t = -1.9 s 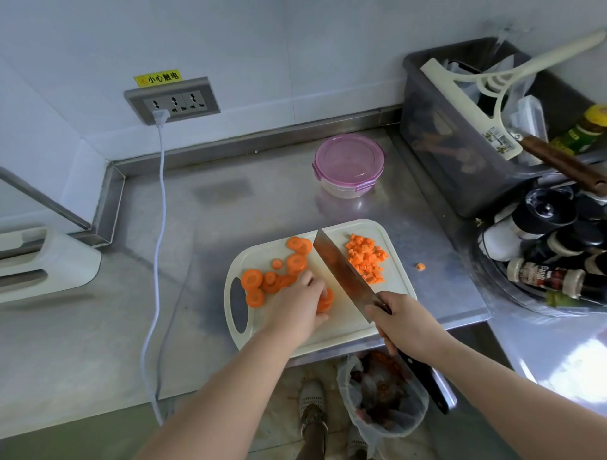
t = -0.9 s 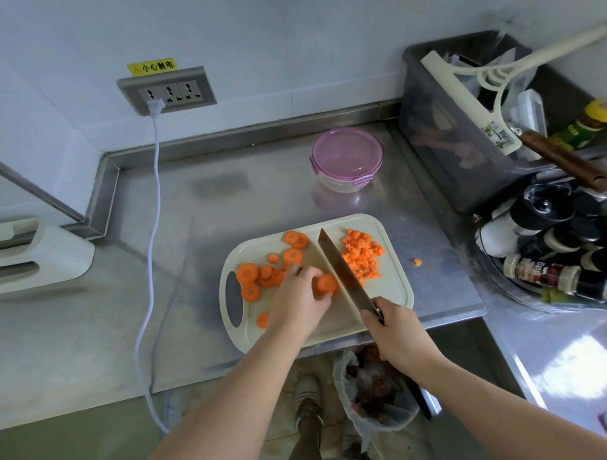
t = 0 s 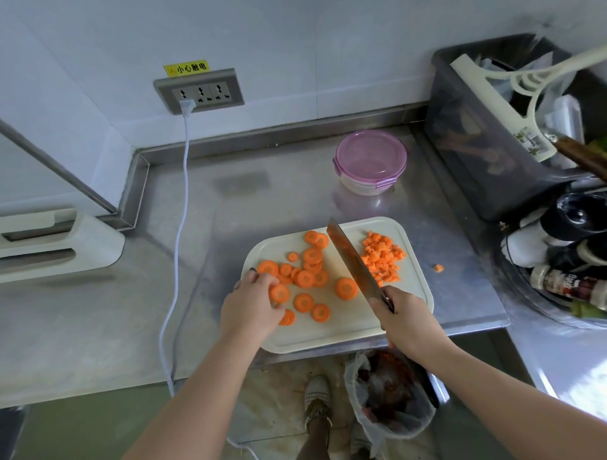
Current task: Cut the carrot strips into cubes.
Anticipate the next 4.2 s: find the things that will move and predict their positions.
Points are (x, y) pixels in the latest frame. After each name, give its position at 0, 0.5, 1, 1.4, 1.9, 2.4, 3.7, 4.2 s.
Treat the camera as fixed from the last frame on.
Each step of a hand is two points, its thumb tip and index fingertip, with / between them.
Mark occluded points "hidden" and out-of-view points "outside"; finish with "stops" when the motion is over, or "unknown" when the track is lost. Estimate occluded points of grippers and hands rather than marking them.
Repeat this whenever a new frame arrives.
kitchen knife with black handle: (376, 294) (373, 292) (386, 286) (399, 296) (394, 302) (383, 311) (374, 310) (382, 312)
round carrot slice: (267, 269) (270, 268) (313, 267) (347, 279) hidden hidden hidden hidden
left hand: (281, 301)/(276, 280) (278, 274)/(270, 257) (317, 267)/(320, 262) (349, 295)/(342, 277) (351, 293)/(344, 269) (354, 287)/(346, 285) (343, 283)/(339, 282) (345, 281)/(340, 281)
right hand: (372, 294)/(376, 313) (370, 296)/(374, 312) (384, 289)/(388, 308) (397, 297)/(406, 317) (391, 304)/(404, 323) (380, 315)/(379, 321) (387, 332)/(380, 316) (388, 318)/(382, 313)

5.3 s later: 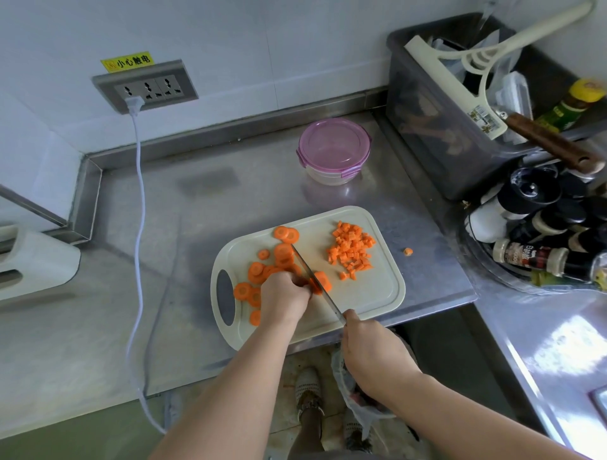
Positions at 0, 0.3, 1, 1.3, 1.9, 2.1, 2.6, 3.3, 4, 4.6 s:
kitchen knife with black handle: (340, 316) (338, 315) (352, 300) (377, 296) (384, 299) (385, 299) (383, 299) (395, 305) (411, 294) (411, 292)
left hand: (313, 281)/(311, 285) (311, 283)/(310, 290) (312, 282)/(311, 282) (316, 288)/(305, 273) (315, 294)/(306, 284) (323, 296)/(308, 274) (331, 300)/(311, 283) (327, 302)/(324, 290) (332, 293)/(335, 287) (328, 284)/(330, 279)
right hand: (351, 328)/(344, 319) (351, 333)/(345, 319) (358, 309)/(352, 301) (381, 301)/(376, 296) (391, 304)/(386, 306) (390, 304)/(385, 304) (389, 306)/(383, 302) (405, 310)/(396, 305) (423, 302)/(414, 298) (425, 300)/(417, 298)

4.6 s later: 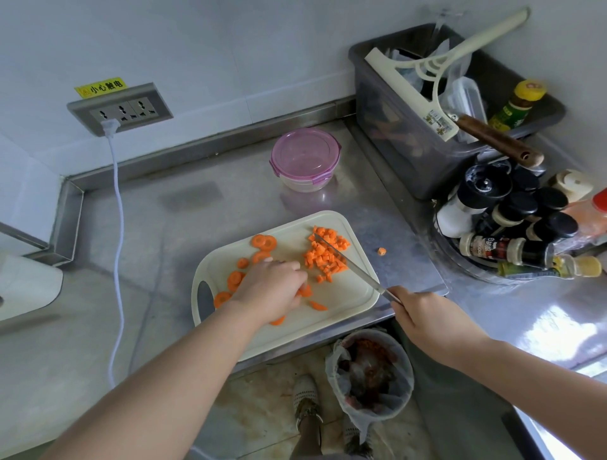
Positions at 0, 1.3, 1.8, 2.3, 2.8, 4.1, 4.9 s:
kitchen knife with black handle: (381, 289) (374, 304) (381, 307) (400, 284) (396, 286) (363, 312) (365, 304)
stack of carrot slices: (303, 291) hidden hidden (296, 281) (323, 296) (308, 287) (309, 279)
left hand: (303, 288)/(307, 282) (327, 282)/(329, 271) (315, 277)/(320, 270) (335, 303)/(338, 299) (330, 303)/(320, 287) (311, 283)/(297, 274) (302, 276)/(298, 270)
right hand: (393, 296)/(388, 295) (412, 316)/(386, 295) (413, 320)/(392, 308) (410, 291)/(398, 284) (405, 294)/(394, 285) (374, 316)/(369, 325) (376, 307)/(368, 309)

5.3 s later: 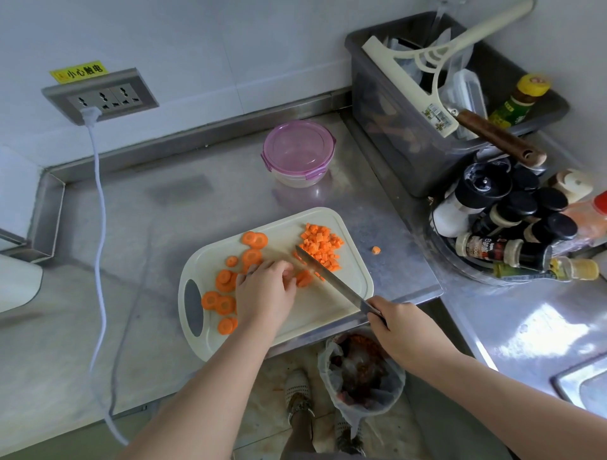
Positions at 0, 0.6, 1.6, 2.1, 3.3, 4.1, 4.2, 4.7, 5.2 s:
kitchen knife with black handle: (359, 302) (349, 311) (343, 295) (367, 282) (365, 278) (338, 306) (335, 310) (330, 306) (327, 306)
stack of carrot slices: hidden hidden hidden (277, 288) (277, 288) (281, 290) (279, 295) (294, 289) (294, 289)
left hand: (294, 270)/(291, 263) (301, 274)/(289, 274) (304, 269)/(292, 267) (252, 236)/(275, 229) (276, 282)/(287, 271) (282, 280)/(267, 269) (277, 281)/(268, 273) (291, 287)/(290, 283) (290, 289)/(287, 284)
right hand: (370, 306)/(363, 304) (355, 315)/(351, 308) (350, 299)/(349, 302) (373, 291)/(371, 278) (368, 285)/(362, 281) (342, 310)/(348, 329) (338, 314)/(341, 331) (335, 309)/(338, 322) (335, 321)/(330, 312)

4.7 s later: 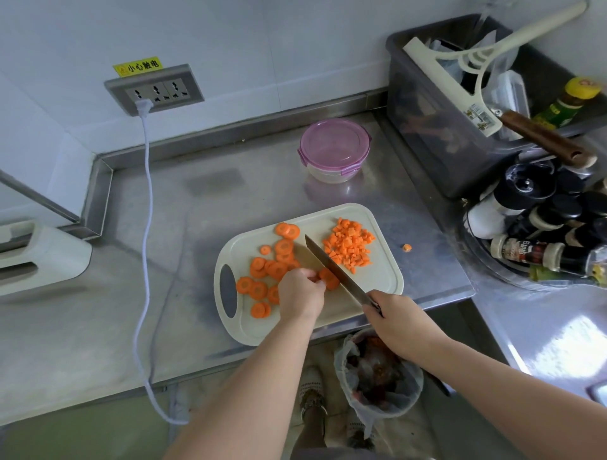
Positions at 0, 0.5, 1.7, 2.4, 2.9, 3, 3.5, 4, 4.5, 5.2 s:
kitchen knife with black handle: (361, 297) (357, 298) (356, 298) (359, 297) (355, 302) (354, 302) (355, 300) (352, 303) (350, 304) (358, 300)
right hand: (367, 301)/(369, 314) (365, 313)/(360, 305) (367, 304)/(364, 307) (371, 307)/(367, 307) (372, 319)/(362, 304) (372, 321)/(362, 302) (368, 315)/(362, 309) (364, 317)/(360, 312) (366, 322)/(359, 313) (366, 306)/(360, 302)

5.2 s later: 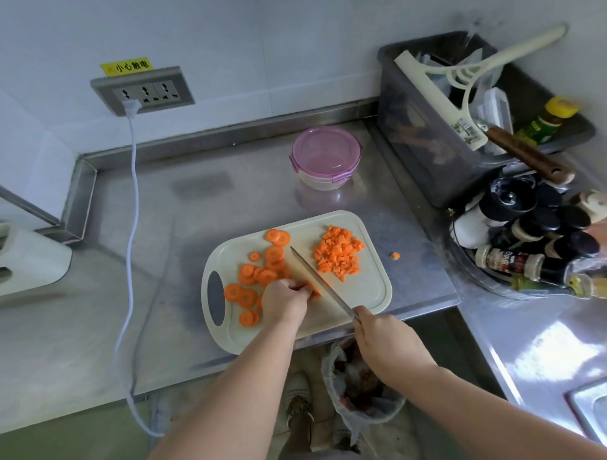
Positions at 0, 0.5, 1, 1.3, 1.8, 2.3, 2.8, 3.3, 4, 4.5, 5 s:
kitchen knife with black handle: (347, 308) (370, 316) (374, 316) (381, 317) (417, 320) (401, 284) (392, 288) (384, 294) (359, 306) stops
stack of carrot slices: (313, 291) (327, 306) (329, 308) (329, 303) (328, 300) (324, 301) (316, 299) (316, 297) (318, 288) stops
left hand: (310, 285)/(310, 285) (290, 252)/(295, 248) (332, 311)/(337, 292) (334, 304)/(337, 288) (331, 298)/(335, 282) (328, 300)/(323, 284) (300, 271)/(313, 256) (310, 297)/(312, 275) (319, 289)/(306, 277) (324, 283)/(312, 274) (319, 286)/(309, 275)
right hand: (356, 315)/(350, 310) (402, 341)/(387, 314) (403, 327)/(385, 310) (407, 321)/(388, 312) (449, 330)/(424, 319) (416, 294)/(398, 278) (402, 296)/(389, 284) (395, 302)/(381, 289) (371, 313)/(359, 304) (367, 305)/(358, 302) (369, 306)/(359, 298)

